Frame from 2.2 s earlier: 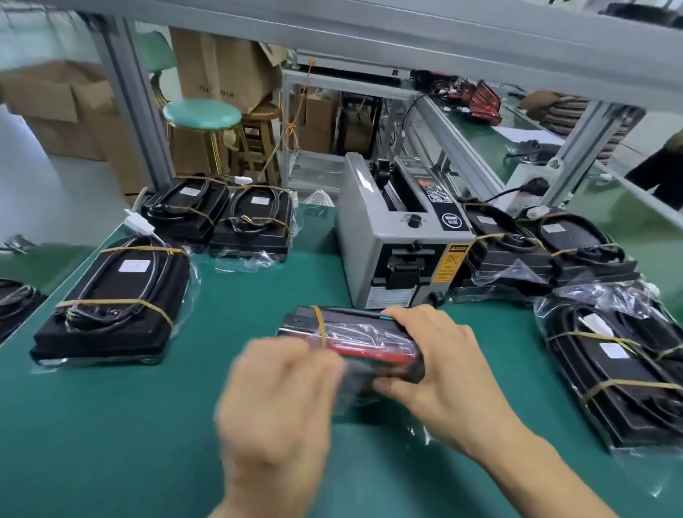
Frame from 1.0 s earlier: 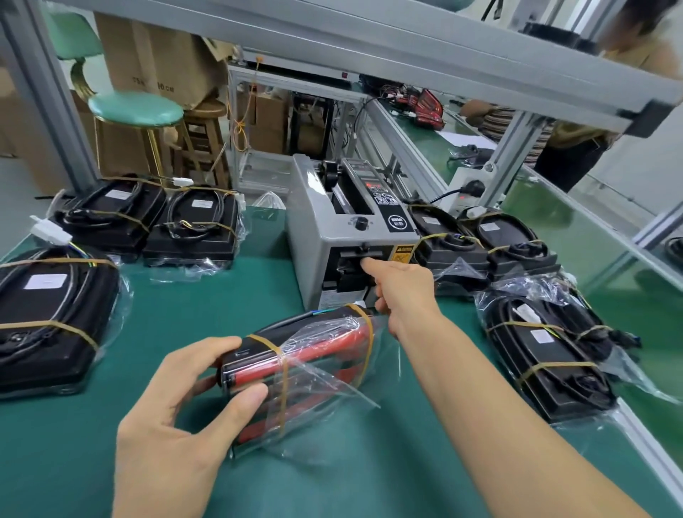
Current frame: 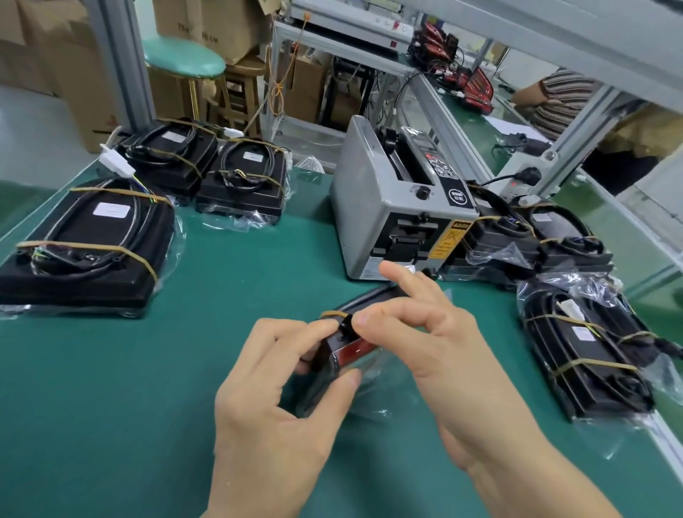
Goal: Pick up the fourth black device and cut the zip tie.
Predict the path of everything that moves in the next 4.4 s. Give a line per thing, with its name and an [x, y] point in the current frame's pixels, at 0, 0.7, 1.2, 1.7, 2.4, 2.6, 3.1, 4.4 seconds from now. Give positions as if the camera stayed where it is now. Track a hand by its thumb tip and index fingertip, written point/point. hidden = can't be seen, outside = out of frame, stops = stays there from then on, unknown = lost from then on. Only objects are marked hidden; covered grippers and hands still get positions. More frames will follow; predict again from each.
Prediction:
bagged black and red device with cable: [347, 347] [343, 351] [343, 351] [344, 351] [363, 338] [365, 347] [401, 357] [384, 330]
small piece of black tape: [348, 325] [346, 336] [350, 335] [348, 340] hidden hidden hidden hidden
left hand: [361, 371]/[347, 320] [370, 379]/[339, 331] [372, 379]/[336, 335] [369, 375]/[346, 339] [344, 370]/[347, 338] [310, 352]/[311, 320] [417, 320]/[416, 340] [414, 325]/[399, 320]
right hand: [346, 321]/[344, 330] [359, 334]/[351, 341] [347, 334]/[352, 340] [351, 338]/[351, 347] [368, 315]/[383, 287] [402, 364]/[396, 297] [402, 376]/[407, 315] [422, 239]/[421, 245]

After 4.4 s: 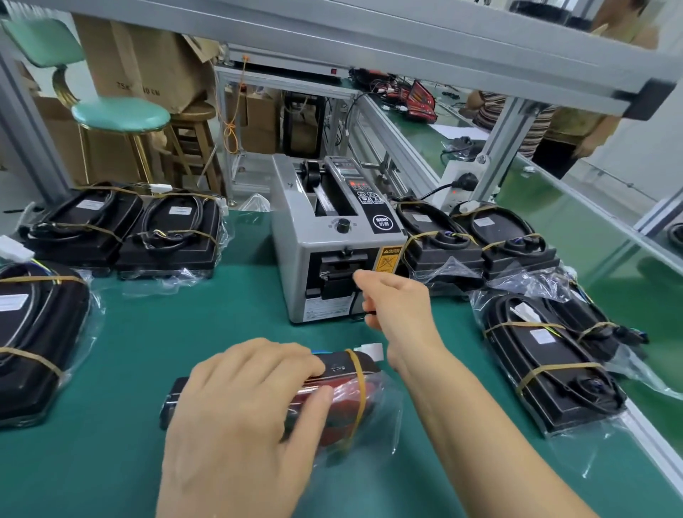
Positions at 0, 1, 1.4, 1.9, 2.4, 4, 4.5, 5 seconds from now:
bagged black and red device with cable: [299, 395] [308, 421] [311, 444] [300, 447] [305, 441] hidden [216, 440] [123, 471]
small piece of black tape: [344, 282] [364, 362] [354, 393] [347, 400] [354, 396] hidden hidden hidden
left hand: [326, 386]/[320, 377] [343, 431]/[338, 410] [336, 430]/[334, 417] [335, 437]/[336, 412] [333, 438]/[339, 408] [248, 468]/[243, 468] unknown
right hand: [354, 272]/[351, 280] [374, 368]/[354, 368] [364, 396]/[346, 403] [343, 406]/[350, 413] [359, 398]/[381, 368] [314, 462]/[320, 360] [306, 292]/[246, 330] [206, 498]/[165, 431]

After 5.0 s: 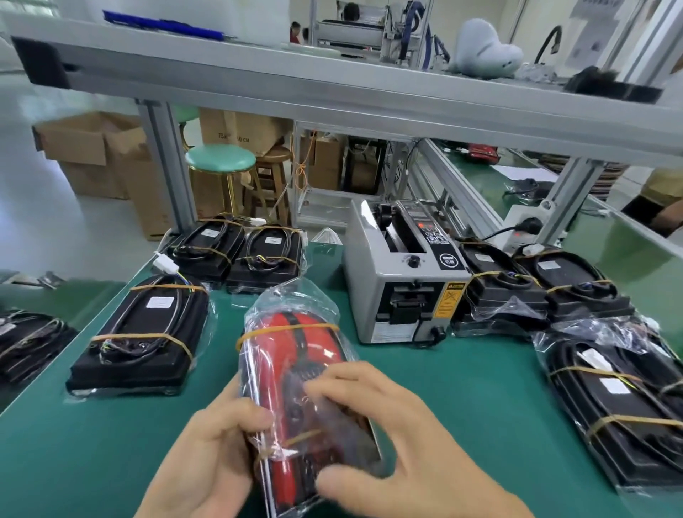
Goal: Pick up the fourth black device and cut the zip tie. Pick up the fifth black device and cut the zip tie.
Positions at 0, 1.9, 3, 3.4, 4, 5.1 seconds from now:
bagged black and red device with cable: [304, 401] [265, 322] [279, 326] stops
bagged black and red device with cable: [499, 283] [499, 283] [500, 280] [527, 266] [544, 347] hidden
left hand: [272, 419]/[295, 354] [294, 374]/[262, 337] [491, 385]/[509, 370] [486, 378]/[500, 355] [493, 356]/[565, 274] unknown
right hand: [322, 450]/[297, 397] [576, 272]/[579, 298] [503, 272]/[496, 300] [556, 292]/[528, 293] [590, 350]/[558, 357] unknown

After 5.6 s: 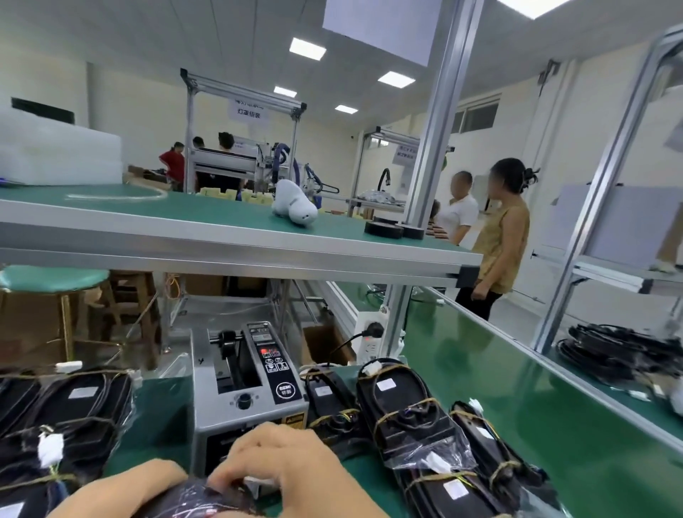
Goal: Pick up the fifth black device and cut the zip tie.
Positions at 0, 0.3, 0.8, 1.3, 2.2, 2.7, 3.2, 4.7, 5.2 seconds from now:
small piece of black tape: hidden hidden hidden hidden hidden [243, 468] [240, 456] outside outside

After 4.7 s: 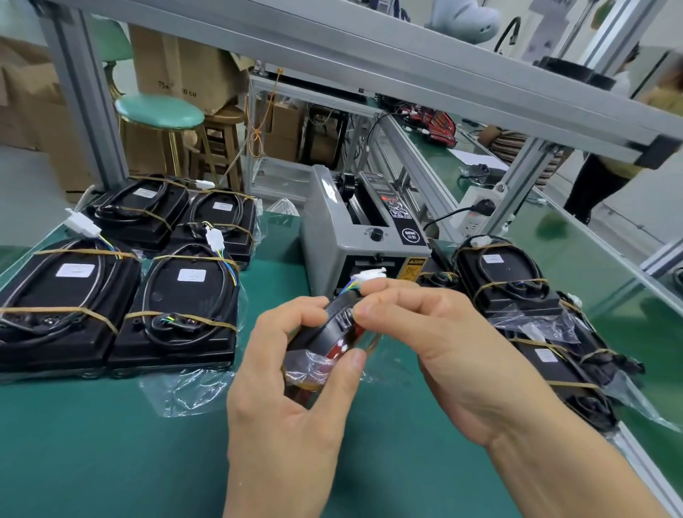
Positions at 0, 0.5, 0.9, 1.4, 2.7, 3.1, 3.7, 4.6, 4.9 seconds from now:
bagged black and red device with cable: [326, 342] [331, 347] [331, 347] [331, 347] [326, 365] [333, 390] [330, 384] [334, 369] [334, 378]
small piece of black tape: hidden hidden hidden hidden hidden hidden [369, 284] [393, 312] [347, 369]
left hand: [370, 358]/[342, 313] [374, 361]/[347, 306] [371, 361]/[345, 308] [367, 356]/[358, 317] [228, 358]/[249, 337] [319, 412]/[309, 334] [288, 428]/[292, 361] [343, 422]/[318, 366] [352, 414]/[327, 371]
right hand: [348, 314]/[351, 327] [353, 313]/[357, 329] [359, 308]/[356, 323] [350, 317]/[361, 336] [357, 400]/[355, 334] [354, 411]/[346, 344] [379, 278]/[381, 281] [389, 315]/[381, 319] [351, 364]/[347, 373]

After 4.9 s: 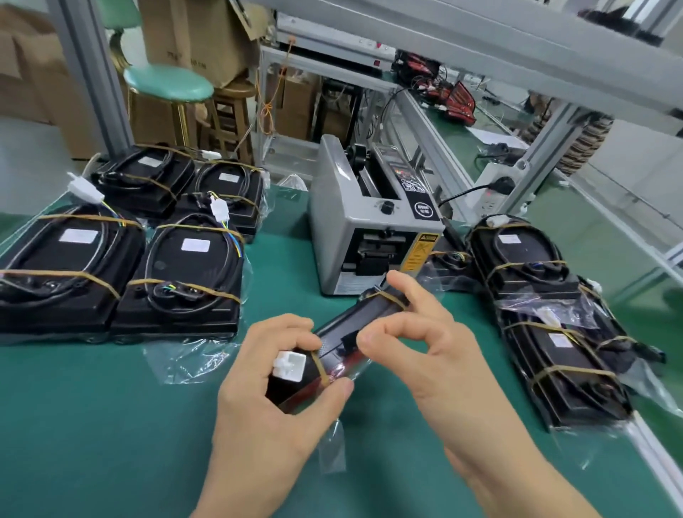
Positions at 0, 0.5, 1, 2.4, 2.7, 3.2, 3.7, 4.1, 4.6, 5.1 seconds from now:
bagged black and red device with cable: [336, 350] [331, 352] [332, 354] [340, 357] [339, 358] [351, 357] [325, 355] [300, 352] [276, 360] [263, 363]
small piece of black tape: [350, 342] [339, 351] [341, 355] [342, 360] hidden hidden hidden hidden hidden hidden
left hand: [354, 388]/[329, 343] [349, 390]/[325, 346] [353, 393]/[327, 341] [355, 390]/[342, 357] [355, 388]/[354, 358] [350, 395]/[351, 365] [346, 396]/[334, 343] [361, 350]/[370, 318] [338, 353]/[353, 334] [327, 361]/[345, 338]
right hand: [355, 337]/[350, 346] [346, 346]/[343, 357] [347, 348]/[344, 359] [352, 355]/[346, 365] [350, 356]/[351, 373] [378, 316]/[388, 297] [381, 350]/[383, 332] [372, 378]/[364, 369] [385, 248]/[384, 249] [386, 251]/[401, 258]

